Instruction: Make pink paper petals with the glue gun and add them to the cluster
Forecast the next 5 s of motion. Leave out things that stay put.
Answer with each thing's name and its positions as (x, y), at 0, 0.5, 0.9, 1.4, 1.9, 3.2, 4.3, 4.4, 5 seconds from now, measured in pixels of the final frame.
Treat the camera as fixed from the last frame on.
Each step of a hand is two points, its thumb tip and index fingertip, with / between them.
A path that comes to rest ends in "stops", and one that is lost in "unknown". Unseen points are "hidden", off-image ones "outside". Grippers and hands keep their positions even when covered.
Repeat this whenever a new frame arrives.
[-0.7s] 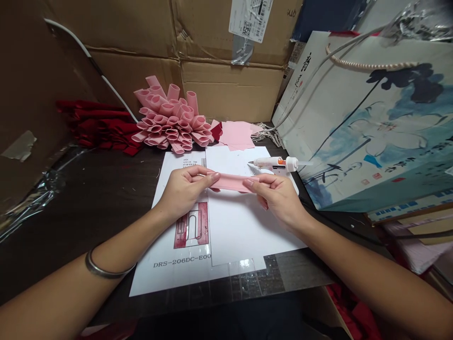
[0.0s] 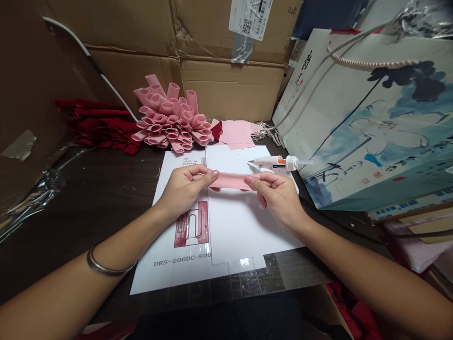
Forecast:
pink folded paper petal: (231, 181) (232, 181) (231, 184) (229, 180) (231, 191) (229, 194) (229, 195) (228, 195) (215, 188)
left hand: (221, 175)/(218, 180) (219, 174)/(218, 181) (223, 183)/(221, 189) (214, 170)/(219, 183) (223, 191)/(222, 190) (234, 204)/(241, 201) (237, 211)/(237, 183) (235, 213)/(236, 185) (234, 216)/(235, 189)
right hand: (245, 179)/(245, 185) (250, 177)/(245, 185) (249, 177)/(246, 184) (248, 178)/(243, 187) (246, 181)/(241, 173) (238, 203)/(226, 194) (235, 194)/(233, 204) (238, 193)/(234, 194) (238, 211)/(226, 206)

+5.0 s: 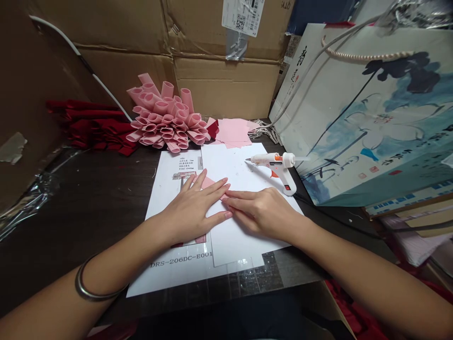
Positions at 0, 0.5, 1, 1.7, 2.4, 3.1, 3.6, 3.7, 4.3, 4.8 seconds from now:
pink folded paper petal: (212, 187) (211, 187) (223, 194) (218, 195) (219, 198) stops
white hot glue gun: (277, 164) (277, 164) (277, 164) (277, 164) (277, 164) (277, 164) (280, 174) (280, 184) (263, 190) (260, 190)
left hand: (232, 215)/(232, 187) (232, 215)/(231, 188) (223, 204)/(228, 191) (224, 201)/(230, 190) (229, 202)/(236, 195) (227, 200)/(233, 197) (225, 201)/(233, 196) (225, 201)/(233, 196) (222, 199)/(222, 203) (224, 202)/(223, 206)
right hand: (235, 210)/(223, 205) (235, 213)/(228, 205) (236, 206)/(226, 202) (235, 202)/(230, 198) (233, 199)/(227, 201) (293, 177)/(328, 142) (273, 181)/(277, 194) (274, 190)/(283, 209) (259, 199)/(282, 213) (258, 200)/(277, 210)

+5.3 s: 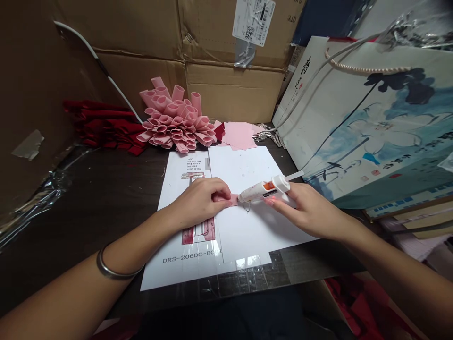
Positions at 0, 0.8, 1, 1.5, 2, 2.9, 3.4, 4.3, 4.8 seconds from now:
pink folded paper petal: (226, 199) (226, 199) (225, 200) (230, 199) (237, 192) (241, 188) (240, 194) (240, 189) (241, 189)
white hot glue gun: (270, 190) (266, 187) (281, 190) (286, 169) stops
left hand: (233, 201)/(232, 203) (232, 201)/(233, 201) (231, 205)/(233, 198) (238, 202)/(239, 198) (236, 201)/(246, 185) (230, 196)/(241, 196) stops
right hand: (265, 201)/(270, 204) (266, 195)/(283, 205) (278, 196)/(290, 213) (279, 175)/(279, 177) (274, 201)/(272, 187) (251, 198)/(247, 196) (250, 197)/(244, 198) (250, 196)/(246, 196) (251, 197)/(247, 199)

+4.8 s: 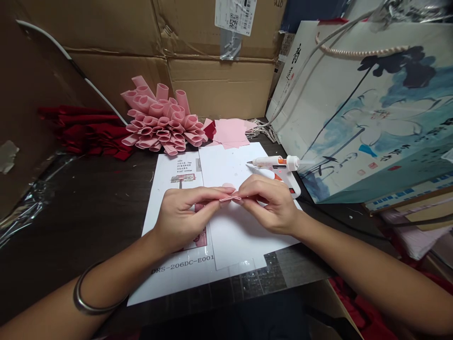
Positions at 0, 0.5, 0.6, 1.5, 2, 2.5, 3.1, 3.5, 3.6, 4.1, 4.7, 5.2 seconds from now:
pink folded paper petal: (229, 193) (229, 188) (229, 191) (227, 178) (227, 181) (224, 178) (225, 179) (225, 180) (225, 181) (227, 180) stops
left hand: (223, 200)/(232, 200) (224, 203)/(235, 204) (224, 204)/(235, 205) (222, 212)/(233, 213) (221, 205)/(231, 205) (219, 202)/(228, 205) (220, 203)/(228, 202) (221, 204)/(227, 206) stops

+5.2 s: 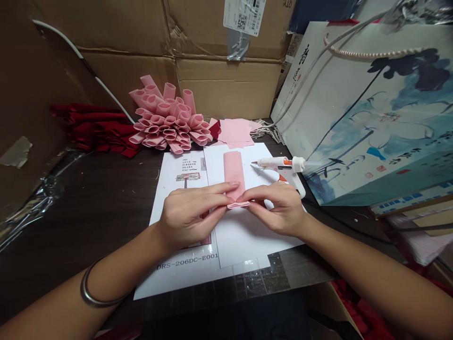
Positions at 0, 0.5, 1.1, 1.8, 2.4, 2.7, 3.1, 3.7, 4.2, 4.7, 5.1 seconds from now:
pink folded paper petal: (235, 178) (234, 179) (237, 177) (235, 202) (229, 208) (227, 202) (214, 186) (219, 189) (223, 192) (239, 174) (238, 178)
left hand: (228, 203)/(236, 206) (227, 204)/(234, 207) (229, 205)/(240, 208) (230, 206)/(240, 208) (231, 208)/(248, 194) (225, 198)/(239, 188) (211, 185)/(220, 179) (222, 193)/(222, 190) (229, 201)/(239, 197) (230, 198)/(230, 197) (238, 202)/(236, 212)
right hand: (245, 202)/(238, 206) (245, 204)/(239, 208) (245, 205)/(239, 206) (244, 204)/(236, 205) (242, 210)/(230, 214) (244, 202)/(231, 201) (260, 195)/(275, 201) (282, 183)/(311, 205) (252, 182)/(248, 204) (241, 196)/(245, 199) (236, 204)/(236, 204)

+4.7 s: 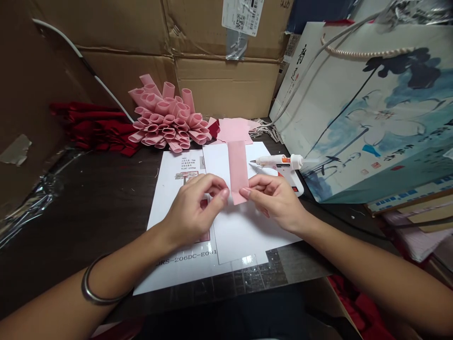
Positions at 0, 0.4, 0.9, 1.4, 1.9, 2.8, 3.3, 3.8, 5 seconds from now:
pink folded paper petal: (238, 172) (237, 176) (240, 175) (235, 179) (240, 178) (166, 44) (191, 62) (228, 107) (201, 59)
left hand: (228, 195)/(229, 194) (236, 199)/(234, 209) (235, 198)/(235, 204) (234, 199)/(232, 203) (234, 202)/(235, 206) (164, 82)/(162, 72) (185, 80)/(184, 76) unknown
right hand: (239, 192)/(243, 195) (234, 201)/(235, 201) (234, 199)/(233, 199) (230, 208)/(235, 200) (238, 191)/(242, 195) (233, 194)/(229, 188) (231, 198)/(226, 193) (231, 199)/(224, 192) (231, 200)/(223, 196)

